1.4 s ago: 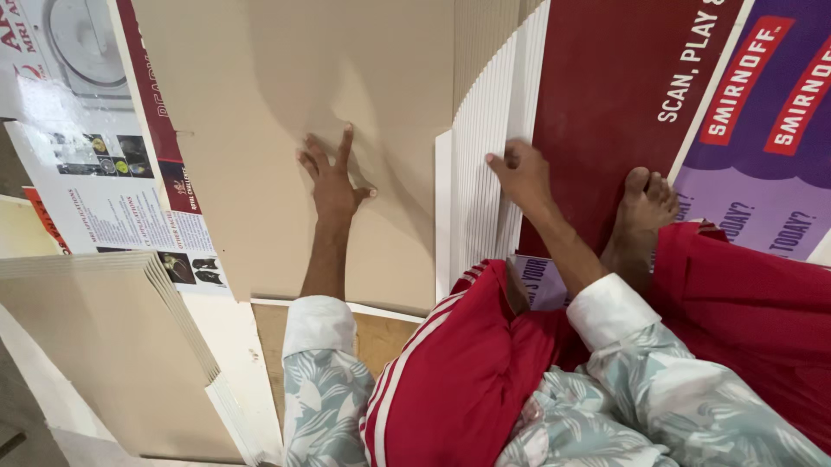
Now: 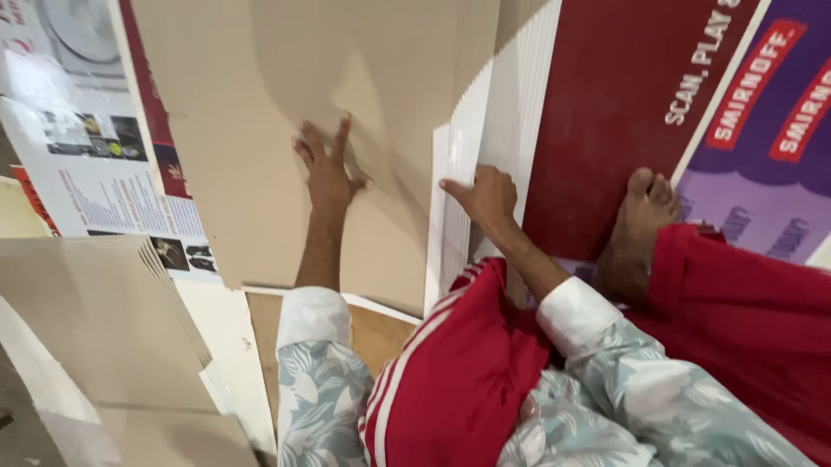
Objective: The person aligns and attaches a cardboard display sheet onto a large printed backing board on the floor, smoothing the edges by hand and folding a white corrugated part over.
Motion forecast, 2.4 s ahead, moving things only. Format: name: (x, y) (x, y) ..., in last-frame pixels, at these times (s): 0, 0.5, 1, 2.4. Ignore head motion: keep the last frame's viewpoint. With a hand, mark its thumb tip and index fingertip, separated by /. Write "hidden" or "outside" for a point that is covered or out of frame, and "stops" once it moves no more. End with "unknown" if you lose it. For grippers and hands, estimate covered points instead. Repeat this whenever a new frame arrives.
right hand: (442, 187)/(469, 190) (441, 195)/(476, 198) (448, 181)/(466, 181) (450, 184)/(462, 168)

